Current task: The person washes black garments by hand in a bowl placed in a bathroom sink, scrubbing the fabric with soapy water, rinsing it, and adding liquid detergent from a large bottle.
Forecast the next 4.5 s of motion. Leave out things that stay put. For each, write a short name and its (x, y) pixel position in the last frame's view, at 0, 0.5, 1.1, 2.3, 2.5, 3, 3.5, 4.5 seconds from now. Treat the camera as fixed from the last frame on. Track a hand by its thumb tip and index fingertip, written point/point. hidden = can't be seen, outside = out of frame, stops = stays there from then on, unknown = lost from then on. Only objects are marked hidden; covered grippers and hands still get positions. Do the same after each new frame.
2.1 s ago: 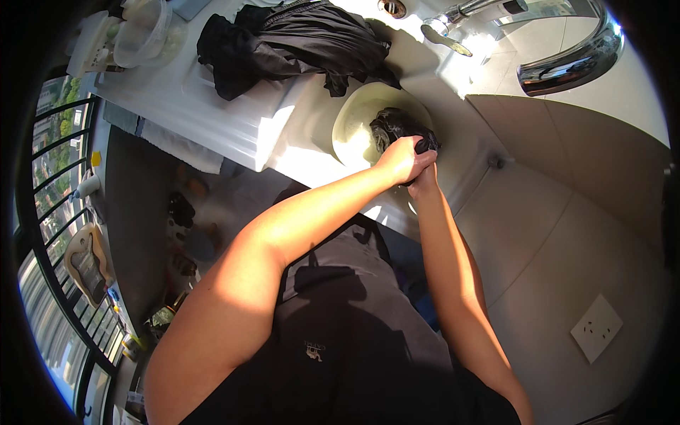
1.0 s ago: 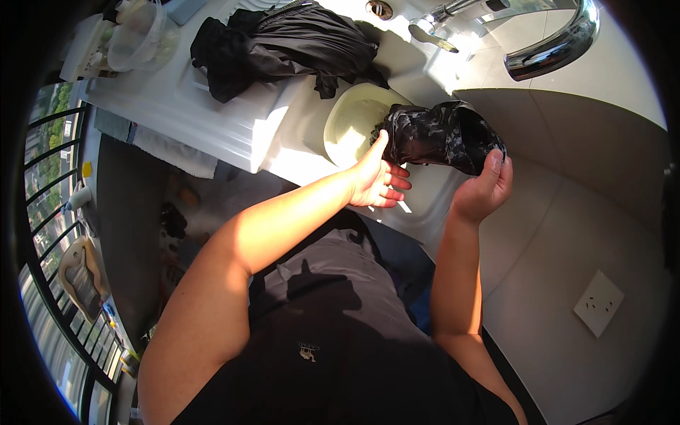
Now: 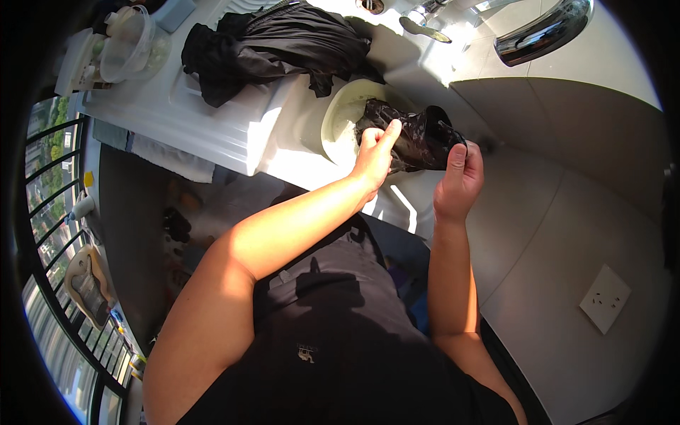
small black garment: (420, 138) (390, 143) (404, 126) (369, 124) (390, 129) (382, 128) (387, 129) (389, 131)
left hand: (399, 123)/(388, 133) (372, 102)/(375, 106) (370, 60)/(362, 55) (404, 130)/(412, 138) (400, 139)/(404, 140) (402, 133)/(402, 141) (402, 125)/(405, 134) (368, 121)/(349, 139)
right hand: (458, 145)/(447, 150) (401, 161)/(413, 161) (439, 150)/(446, 153) (381, 130)/(406, 126) (424, 129)/(421, 128) (414, 121)/(412, 133) (419, 127)/(408, 138) (448, 144)/(435, 143)

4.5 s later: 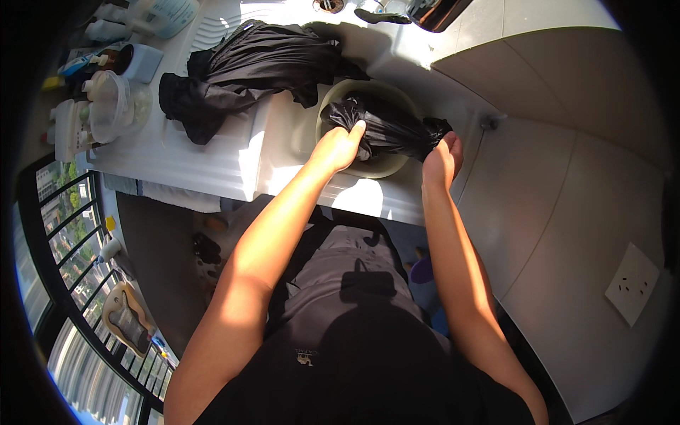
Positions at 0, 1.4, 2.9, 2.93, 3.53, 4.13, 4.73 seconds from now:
small black garment: (388, 127) (392, 132) (387, 128) (382, 128) (364, 127) (343, 139) (378, 110)
left hand: (363, 122)/(350, 143) (396, 156)/(399, 194) (382, 126)/(384, 128) (378, 124)/(381, 128) (360, 150)/(331, 114) (346, 151)/(345, 134) (362, 123)/(376, 94)
right hand: (451, 131)/(439, 131) (477, 110)/(473, 130) (407, 111)/(407, 124) (399, 114)/(400, 126) (382, 127)/(401, 122) (351, 136)/(363, 111) (379, 120)/(391, 99)

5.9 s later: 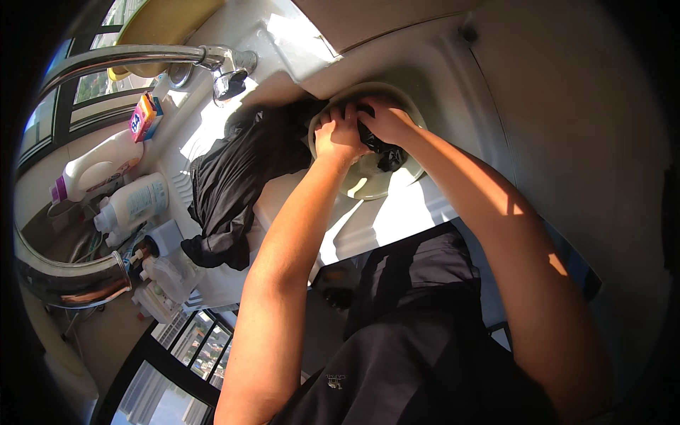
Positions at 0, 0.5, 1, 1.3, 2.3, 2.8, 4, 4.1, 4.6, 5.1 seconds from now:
small black garment: (377, 143) (368, 150) (379, 164) (379, 144) (408, 156) (370, 154) (363, 166) (364, 163) (358, 142) (328, 122)
left hand: (368, 151)/(353, 103) (378, 181)/(367, 133) (391, 155)/(368, 121) (387, 151)/(365, 138) (404, 201)/(412, 171) (316, 120)/(376, 117) (372, 198)/(401, 171) (377, 191)/(396, 163) (383, 146)/(363, 146) (335, 117)/(326, 120)
right hand: (361, 114)/(358, 103) (381, 161)/(381, 143) (375, 142)/(373, 131) (364, 117)/(365, 111) (405, 94)/(361, 127) (370, 82)/(360, 106) (343, 94)/(327, 130) (340, 92)/(323, 124) (347, 93)/(328, 112) (341, 100)/(331, 111)

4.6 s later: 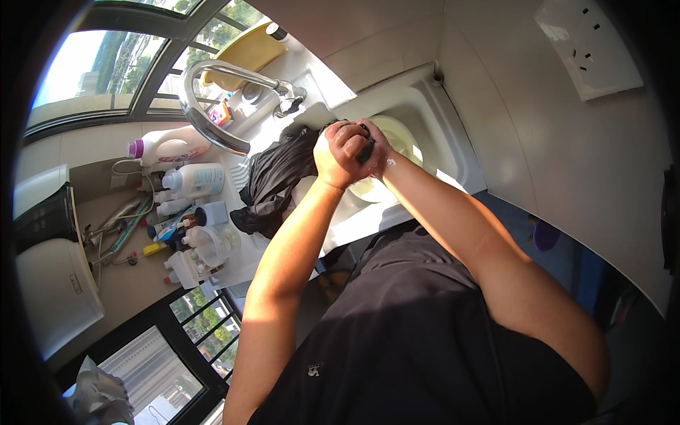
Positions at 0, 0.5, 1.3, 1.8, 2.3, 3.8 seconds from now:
small black garment: (363, 146) (348, 135) (366, 113) (356, 131) (341, 139) (261, 241)
left hand: (377, 146)/(364, 144) (351, 130)/(346, 132) (341, 125)/(317, 105) (328, 162)/(318, 140) (277, 145)/(281, 128) (212, 270)/(210, 265)
right hand: (360, 118)/(348, 128) (357, 123)/(351, 130) (374, 88)/(370, 67) (370, 65)/(349, 51) (386, 60)/(365, 42) (287, 228)/(283, 210)

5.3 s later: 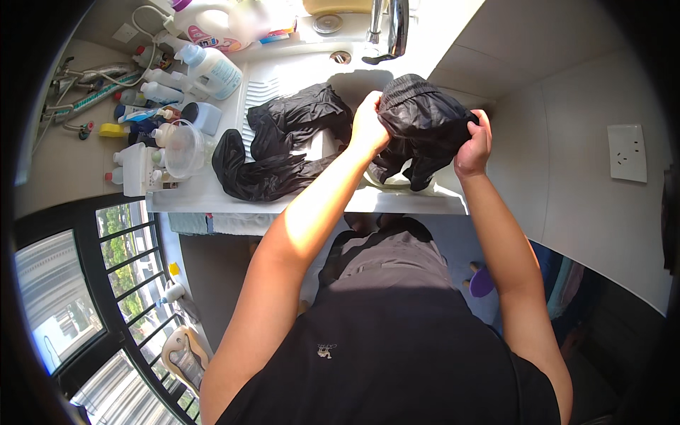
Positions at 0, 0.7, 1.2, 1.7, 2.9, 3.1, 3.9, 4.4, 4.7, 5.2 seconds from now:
black shorts with elastic waistband: (421, 125) (390, 148) (387, 167) (389, 165) (392, 174) (388, 171) (392, 144) (389, 146) (386, 169) (398, 139)
left hand: (405, 111)/(399, 99) (394, 168)/(389, 127) (386, 156)/(387, 136) (376, 155)/(371, 135) (390, 163)/(383, 137) (384, 163)/(381, 142) (391, 174)/(381, 156) (387, 166)/(380, 141) (385, 160)/(383, 141) (392, 161)/(385, 147)
right hand: (470, 124)/(463, 115) (392, 151)/(399, 130) (388, 148)/(387, 138) (396, 155)/(397, 136) (387, 151)/(387, 137) (384, 144)/(384, 135) (405, 159)/(401, 148) (389, 152)/(387, 132) (387, 143)/(385, 131) (397, 158)/(400, 135)

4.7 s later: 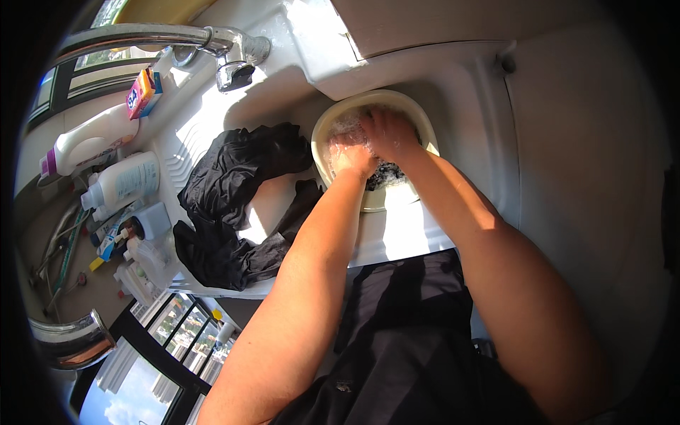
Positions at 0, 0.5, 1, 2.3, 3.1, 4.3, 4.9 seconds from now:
black shorts with elastic waistband: (380, 170) (378, 141) (378, 139) (303, 229) (291, 216) (290, 280) (290, 280)
large white detergent bottle with purple cap: (90, 140) (90, 140) (90, 140) (90, 140) (90, 140) (94, 200) (456, 279)
left hand: (378, 154)/(368, 127) (382, 166)/(366, 148) (391, 157)/(366, 117) (413, 182)/(378, 135) (403, 173)/(390, 140) (116, 154)/(136, 138) (418, 228)/(400, 194)
right hand: (373, 132)/(366, 115) (385, 162)/(380, 127) (377, 149)/(375, 118) (429, 149)/(437, 124) (414, 167)/(428, 135) (397, 201)/(396, 176) (479, 254)/(493, 182)

